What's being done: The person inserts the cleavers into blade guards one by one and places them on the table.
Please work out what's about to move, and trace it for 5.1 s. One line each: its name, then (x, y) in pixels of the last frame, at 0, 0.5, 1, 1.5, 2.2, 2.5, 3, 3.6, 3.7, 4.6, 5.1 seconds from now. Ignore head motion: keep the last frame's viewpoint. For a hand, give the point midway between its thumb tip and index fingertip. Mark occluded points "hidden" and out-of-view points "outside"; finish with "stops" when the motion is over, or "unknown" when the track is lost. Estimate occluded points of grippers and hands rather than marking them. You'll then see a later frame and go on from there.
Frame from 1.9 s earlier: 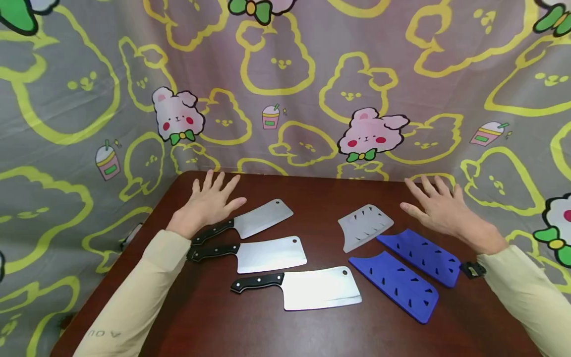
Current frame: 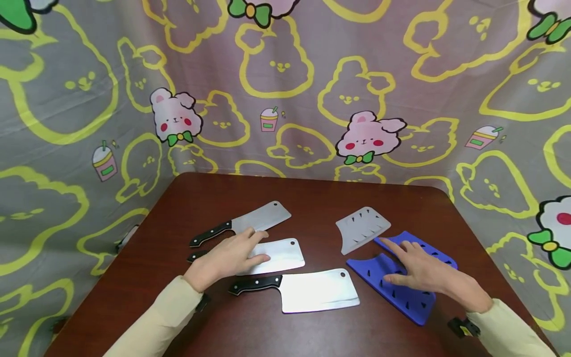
steel cleaver with black handle: (302, 290) (302, 290) (303, 288) (302, 285) (294, 260) (297, 234) (288, 211) (292, 198) (291, 194) (299, 206) (299, 243)
blue blade guard: (393, 286) (393, 286) (392, 284) (389, 275) (387, 252) (392, 228) (397, 208) (399, 210) (397, 212) (403, 214) (407, 230)
left hand: (268, 248) (270, 275) (267, 286) (266, 285) (263, 258) (262, 237) (254, 217) (252, 208) (254, 207) (263, 219) (264, 246)
right hand: (381, 261) (389, 279) (395, 279) (393, 270) (396, 244) (404, 220) (421, 189) (425, 187) (424, 187) (433, 187) (434, 194)

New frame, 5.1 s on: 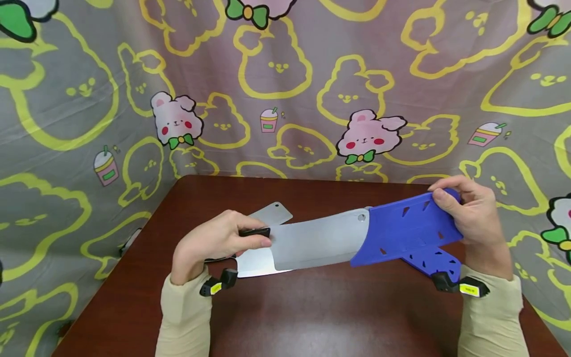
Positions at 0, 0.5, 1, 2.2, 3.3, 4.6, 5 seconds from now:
steel cleaver with black handle: (300, 242) (310, 239) (310, 238) (309, 235) hidden (319, 261) (320, 285)
blue blade guard: (408, 227) (397, 227) (397, 227) (394, 225) hidden (343, 263) (341, 286)
left hand: (265, 246) (273, 242) (272, 236) (281, 232) unknown
right hand: (434, 191) (421, 191) stops

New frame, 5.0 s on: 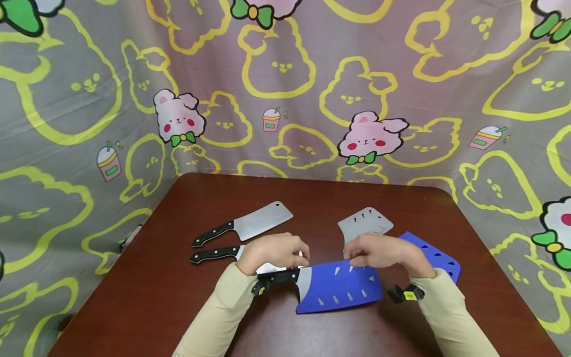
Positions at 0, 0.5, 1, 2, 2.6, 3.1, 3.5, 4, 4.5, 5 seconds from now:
steel cleaver with black handle: (319, 285) (319, 297) stops
steel cleaver with black handle: (266, 267) (266, 267) (266, 267) (258, 258) (258, 260) (258, 258) (259, 257) (260, 256) (269, 245) (281, 230)
blue blade guard: (341, 287) (341, 302) stops
left hand: (305, 265) (300, 260) (255, 254) (231, 255) (234, 257) (232, 260) (232, 260) (235, 258) (242, 251) (254, 232)
right hand: (350, 266) (353, 253) (368, 241) (358, 229) (350, 235) (347, 232) (347, 232) (351, 228) (354, 216) (364, 215)

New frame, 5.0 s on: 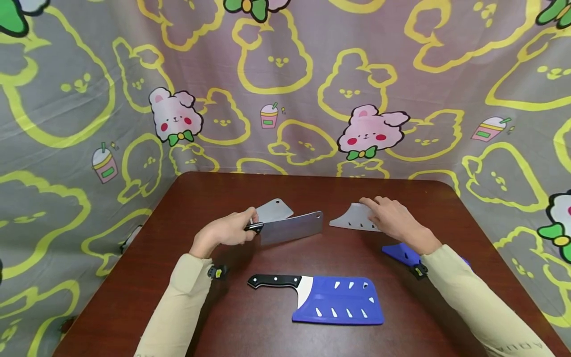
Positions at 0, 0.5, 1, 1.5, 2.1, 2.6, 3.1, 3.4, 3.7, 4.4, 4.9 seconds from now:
steel cleaver with black handle: (278, 231) (283, 216) (282, 205) (284, 197) (281, 194) (280, 193) (281, 193) (282, 193) (287, 193) (294, 232) (311, 223)
translucent white blade guard: (363, 217) (372, 214) (381, 192) (380, 194) (379, 193) (380, 192) (383, 191) (383, 191) (386, 189) (391, 206) (368, 206)
left hand: (254, 231) (261, 217) (257, 209) (255, 204) (254, 203) (253, 203) (255, 202) (257, 201) (262, 203) (272, 226) (292, 220)
right hand: (365, 211) (386, 213) (399, 179) (406, 169) (409, 168) (411, 167) (415, 166) (415, 166) (418, 165) (420, 168) (394, 171)

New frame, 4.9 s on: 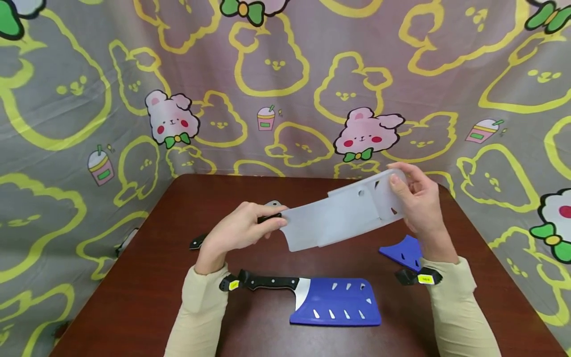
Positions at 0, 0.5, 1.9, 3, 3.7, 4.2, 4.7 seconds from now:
steel cleaver with black handle: (308, 224) (319, 221) (310, 246) (310, 251) stops
steel cleaver with black handle: (272, 204) (272, 204) (272, 204) (272, 204) (248, 224) stops
translucent white blade guard: (364, 207) (343, 213) (329, 245) (329, 251) stops
blue blade guard: (408, 254) (408, 254) (408, 254) (408, 254) (429, 265) (429, 265) (429, 259)
left hand: (289, 221) (298, 218) (277, 241) (215, 228) (208, 240) (208, 245) (207, 246)
right hand: (390, 172) (366, 182) (350, 225) (404, 238) (422, 255) (427, 260) (435, 252)

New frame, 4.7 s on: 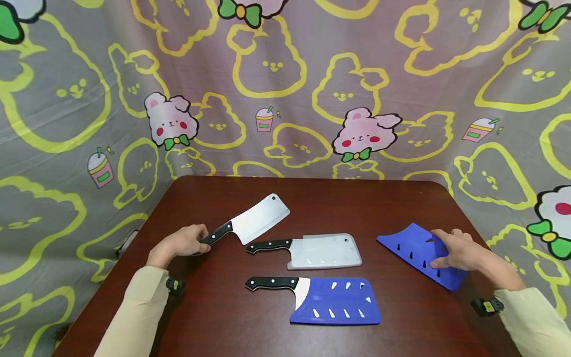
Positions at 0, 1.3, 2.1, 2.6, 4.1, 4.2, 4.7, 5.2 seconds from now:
steel cleaver with black handle: (247, 223) (263, 211) (274, 188) (276, 182) (277, 179) (277, 179) (278, 178) (289, 205)
blue blade guard: (423, 255) (405, 215) (392, 196) (383, 195) (376, 196) (377, 195) (378, 195) (394, 201)
left hand: (207, 246) (226, 202) (216, 183) (213, 181) (216, 179) (215, 179) (217, 180) (227, 203)
right hand: (433, 250) (423, 191) (420, 170) (415, 169) (407, 171) (409, 170) (410, 170) (424, 170)

